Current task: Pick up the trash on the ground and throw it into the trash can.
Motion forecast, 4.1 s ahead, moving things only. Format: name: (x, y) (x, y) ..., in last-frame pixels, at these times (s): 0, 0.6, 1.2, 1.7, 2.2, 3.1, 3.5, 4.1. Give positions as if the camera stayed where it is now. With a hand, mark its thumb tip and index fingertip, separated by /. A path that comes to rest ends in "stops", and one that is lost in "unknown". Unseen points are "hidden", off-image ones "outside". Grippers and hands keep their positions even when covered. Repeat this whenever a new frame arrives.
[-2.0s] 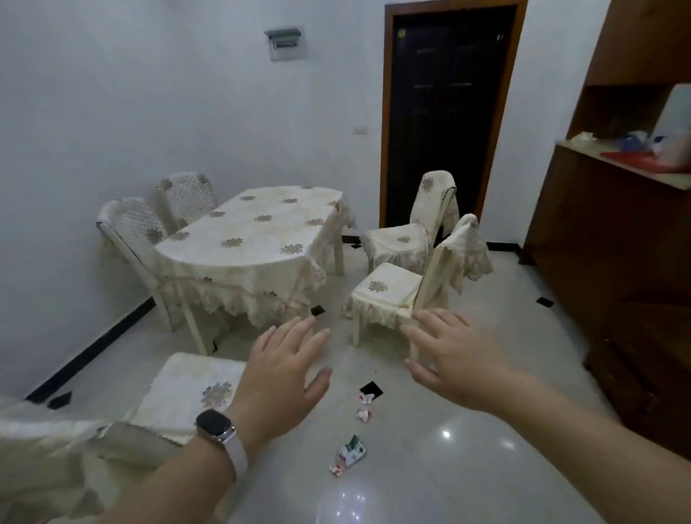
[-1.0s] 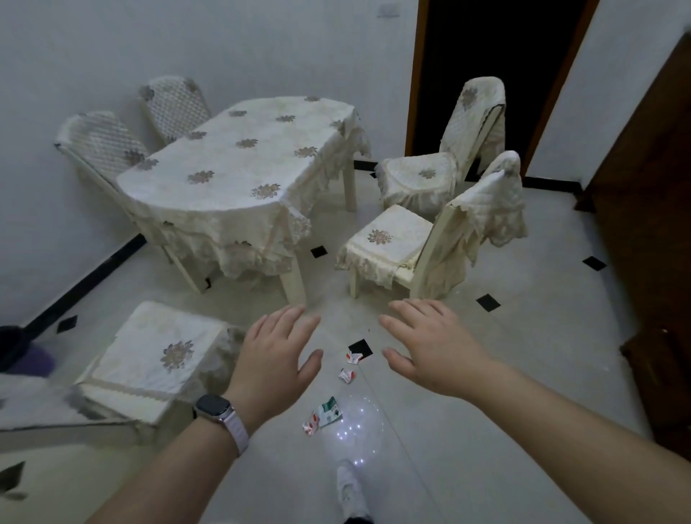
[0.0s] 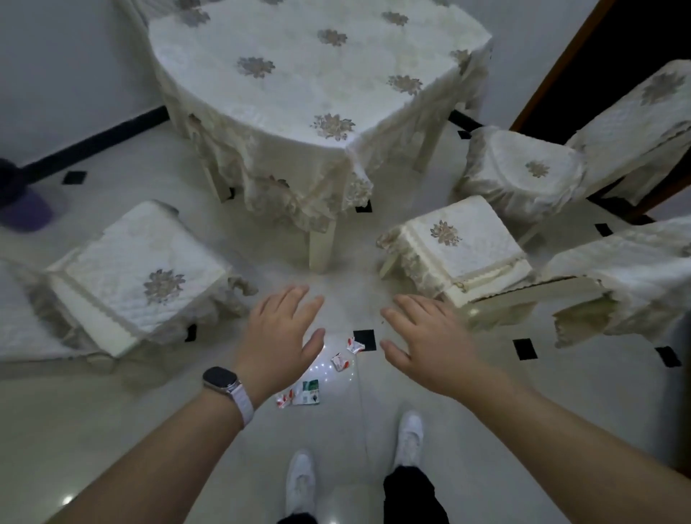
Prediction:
green and white bottle label with small red wrapper: (304, 393) (304, 393) (304, 393) (307, 391) (306, 387) (301, 360) (259, 348) (85, 420)
crumpled red and white wrappers: (347, 354) (347, 354) (347, 354) (345, 353) (352, 344) (330, 349) (297, 339) (164, 376)
left hand: (318, 328)/(313, 302) (327, 334)/(316, 322) (312, 387)/(302, 380) (314, 391)/(289, 386) (302, 391)/(296, 385) (298, 365)/(296, 362) (258, 356)/(252, 353) (84, 431)/(59, 435)
right hand: (388, 339)/(392, 317) (377, 326)/(378, 314) (346, 362)/(348, 350) (336, 364)/(349, 343) (348, 348)/(354, 343) (329, 353)/(334, 355) (293, 343)/(300, 345) (162, 385)/(178, 389)

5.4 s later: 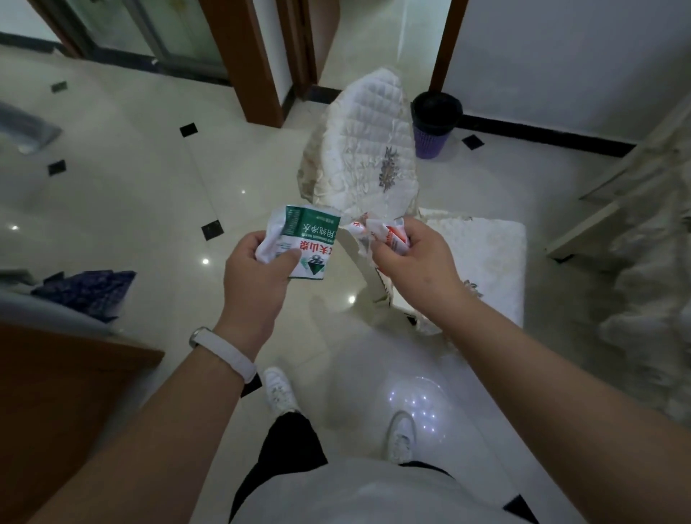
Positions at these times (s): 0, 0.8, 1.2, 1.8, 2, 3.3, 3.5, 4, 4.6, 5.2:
green and white bottle label with small red wrapper: (303, 240) (165, 114) (202, 52) outside outside outside outside outside (448, 45) (438, 100)
crumpled red and white wrappers: (381, 233) (241, 114) (264, 59) outside outside outside outside outside (459, 43) (433, 108)
left hand: (297, 246)/(287, 235) (165, 124)/(153, 112) (199, 61)/(195, 51) outside outside outside outside outside (445, 41)/(446, 42) (436, 97)/(442, 98)
right hand: (372, 238)/(389, 255) (217, 103)/(238, 127) (244, 39)/(262, 65) outside outside outside outside outside (454, 50)/(456, 44) (433, 110)/(442, 114)

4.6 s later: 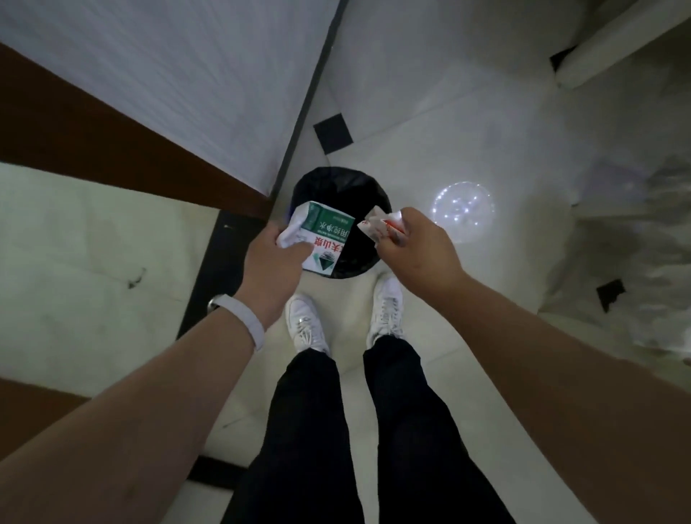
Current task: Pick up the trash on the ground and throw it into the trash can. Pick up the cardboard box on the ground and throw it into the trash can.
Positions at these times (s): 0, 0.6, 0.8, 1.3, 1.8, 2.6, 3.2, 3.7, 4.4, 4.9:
green and white bottle label with small red wrapper: (320, 236) (336, 227) (338, 217) hidden hidden hidden hidden hidden hidden hidden
crumpled red and white wrappers: (382, 226) (352, 238) (352, 217) hidden hidden hidden hidden hidden hidden hidden
left hand: (306, 242)/(301, 236) (333, 232)/(322, 212) (330, 236)/(325, 211) (364, 199)/(357, 158) outside unknown
right hand: (387, 238)/(401, 241) (360, 241)/(365, 221) (367, 236)/(373, 221) (417, 199)/(434, 187) unknown

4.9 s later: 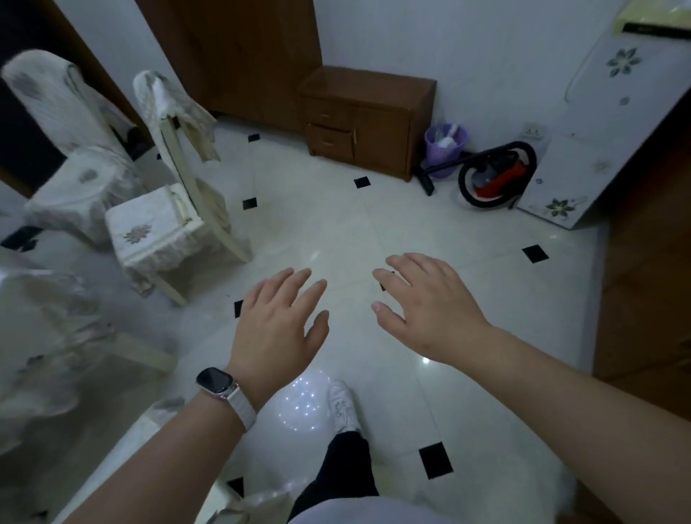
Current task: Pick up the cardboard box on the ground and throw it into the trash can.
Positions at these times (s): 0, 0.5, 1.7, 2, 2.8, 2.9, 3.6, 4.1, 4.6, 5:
left hand: (320, 312)/(316, 284) (273, 168)/(271, 152) (276, 64)/(269, 57) (257, 60)/(252, 57) (224, 23)/(218, 19) (223, 15)/(216, 12) (193, 8)/(185, 7) (139, 7)/(131, 8) (114, 12)/(107, 12) (89, 3)/(81, 5)
right hand: (381, 301)/(386, 277) (315, 158)/(324, 147) (305, 50)/(304, 50) (281, 48)/(283, 47) (241, 11)/(242, 12) (240, 3)/(239, 5) outside outside/(155, 1) outside/(127, 4) outside

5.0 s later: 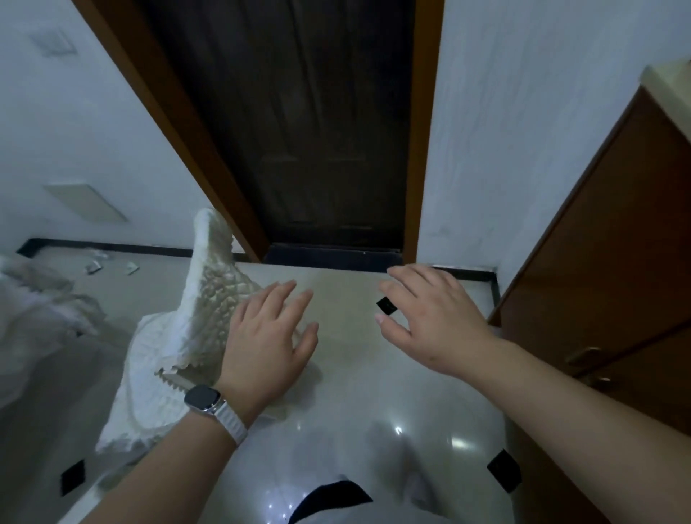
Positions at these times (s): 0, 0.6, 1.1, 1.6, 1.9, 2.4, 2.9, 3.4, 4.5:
left hand: (309, 325)/(302, 294) (250, 207)/(245, 195) (213, 172)/(208, 170) (198, 128)/(186, 125) (166, 138)/(154, 141) (88, 163)/(78, 168) (40, 182)/(29, 186) outside outside
right hand: (384, 315)/(389, 292) (308, 196)/(313, 186) (251, 154)/(253, 149) (230, 105)/(227, 108) (198, 104)/(195, 110) (115, 117)/(116, 121) (59, 154)/(59, 158) (1, 149)/(4, 154) outside

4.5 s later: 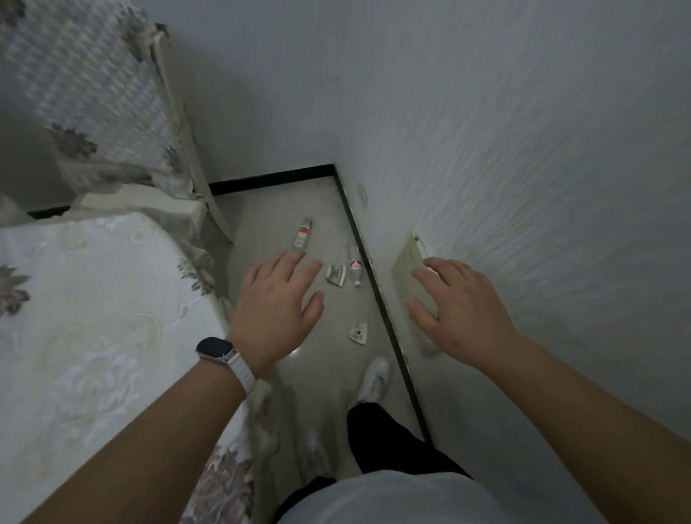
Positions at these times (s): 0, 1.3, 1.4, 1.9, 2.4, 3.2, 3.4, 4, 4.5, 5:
flattened paper cup with gray-blue pattern: (336, 274) (336, 274) (336, 274) (338, 273) (334, 276) (313, 198) (302, 165) (241, 100) (169, 95) (81, 285)
flattened white paper cup with green and blue print: (358, 334) (358, 334) (358, 334) (353, 332) (347, 302) (342, 205) (336, 170) (298, 101) (219, 76) (87, 191)
left hand: (315, 292)/(311, 266) (331, 274)/(327, 268) (333, 278)/(328, 271) (338, 276)/(329, 267) (331, 274)/(325, 270) (311, 196)/(300, 189) (300, 164)/(287, 157) (240, 104)/(221, 90) (165, 102)/(139, 90) (76, 293)/(30, 314)
right hand: (414, 299)/(421, 278) (355, 312)/(361, 303) (353, 319)/(360, 312) (351, 340)/(357, 330) (349, 305)/(351, 304) (344, 204)/(345, 199) (339, 169)/(341, 163) (302, 98)/(302, 91) (222, 76)/(217, 67) (89, 190)/(73, 184)

